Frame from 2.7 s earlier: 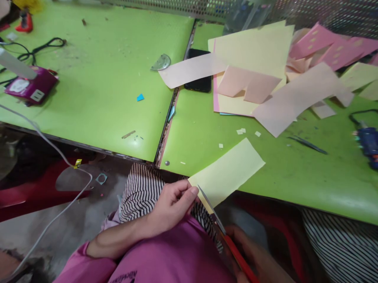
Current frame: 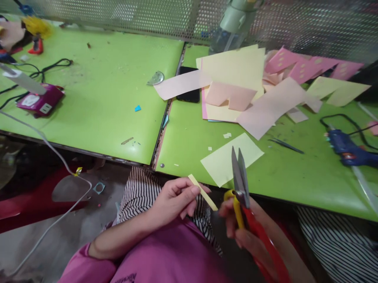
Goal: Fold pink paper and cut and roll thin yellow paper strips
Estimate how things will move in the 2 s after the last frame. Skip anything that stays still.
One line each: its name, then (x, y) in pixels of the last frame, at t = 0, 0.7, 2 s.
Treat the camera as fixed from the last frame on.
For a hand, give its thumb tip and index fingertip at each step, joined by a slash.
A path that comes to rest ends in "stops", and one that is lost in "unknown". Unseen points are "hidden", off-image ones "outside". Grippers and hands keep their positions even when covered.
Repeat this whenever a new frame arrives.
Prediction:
scissors with red and yellow handles: (247, 209) (234, 198) (242, 197)
thin yellow paper strip: (203, 193) (206, 199) (214, 215)
left hand: (199, 185)/(208, 193) (208, 193)/(205, 200) (201, 200)/(204, 197)
right hand: (232, 202)/(223, 207) (211, 203)/(220, 195) (222, 212)/(215, 204)

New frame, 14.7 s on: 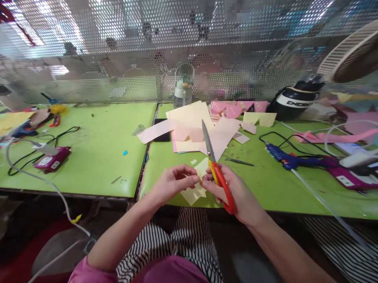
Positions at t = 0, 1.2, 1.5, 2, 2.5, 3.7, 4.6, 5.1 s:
scissors with red and yellow handles: (215, 167) (219, 171) (229, 171) (252, 163) (221, 164) (221, 168) (219, 173) (221, 217)
thin yellow paper strip: (200, 182) (201, 185) (206, 188) (211, 180) (200, 188) (200, 186) (197, 184) (189, 176)
left hand: (200, 178)/(197, 177) (205, 187)/(202, 193) (205, 189)/(201, 195) (193, 187)/(192, 192) (197, 184)/(199, 190) (202, 187)/(198, 192) (195, 184)/(192, 188) (186, 178)/(184, 183)
right hand: (198, 180)/(206, 173) (199, 182)/(211, 174) (206, 180)/(218, 173) (220, 171)/(233, 168) (200, 178)/(212, 171) (200, 182)/(210, 174) (200, 186)/(210, 179) (226, 241)/(217, 212)

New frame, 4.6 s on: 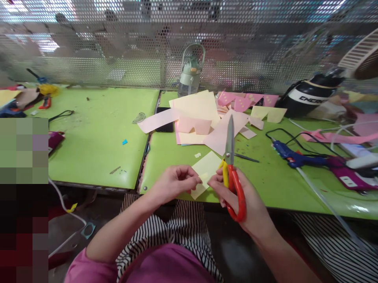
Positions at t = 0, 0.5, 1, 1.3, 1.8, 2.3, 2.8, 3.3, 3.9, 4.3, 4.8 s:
scissors with red and yellow handles: (230, 169) (227, 213) (239, 174) (219, 170) (214, 168) stops
thin yellow paper strip: (204, 179) (196, 171) (204, 178) (202, 177) (206, 178) (205, 179) (205, 184) (201, 184) (199, 186) (217, 174) (196, 177)
left hand: (202, 180)/(198, 183) (194, 173)/(190, 177) (204, 181)/(198, 185) (202, 178)/(197, 183) (205, 179)/(205, 184) (202, 181)/(200, 187) (204, 181)/(202, 189) (200, 189)/(199, 187) (203, 192)/(199, 193) (204, 189)/(199, 182) (196, 174)/(196, 175)
right hand: (208, 182)/(217, 175) (230, 237)/(222, 208) (223, 184)/(230, 174) (223, 175)/(224, 165) (209, 176)/(211, 180) (215, 174)/(216, 174) (208, 190)/(202, 189) (207, 188)/(203, 186) (208, 187)/(205, 188) (225, 174)/(231, 179) (210, 183)/(209, 183)

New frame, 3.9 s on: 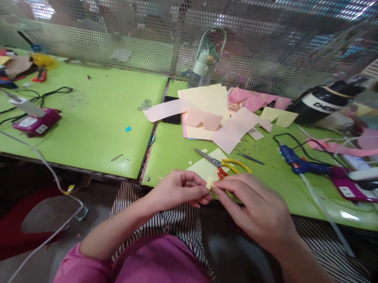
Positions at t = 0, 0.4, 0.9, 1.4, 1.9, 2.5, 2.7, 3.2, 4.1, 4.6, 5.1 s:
thin yellow paper strip: (210, 183) (232, 173) (208, 174) (210, 188) (215, 186) (210, 187) (208, 185) (207, 185) (210, 185) (220, 181) (210, 190)
left hand: (214, 190)/(207, 190) (216, 187)/(209, 179) (209, 171)/(207, 172) (215, 183)/(210, 184) (218, 183)/(215, 182) (213, 177)/(209, 182) (211, 176)/(207, 181) (211, 175)/(207, 179) (208, 173)/(199, 177) (174, 151)/(175, 146) (211, 178)/(204, 181)
right hand: (220, 186)/(216, 186) (242, 174)/(247, 179) (221, 181)/(220, 181) (227, 193)/(217, 194) (228, 197)/(217, 197) (220, 195)/(214, 196) (216, 193)/(211, 193) (214, 192)/(211, 193) (218, 190)/(215, 191) (223, 179)/(219, 178) (218, 193)/(213, 193)

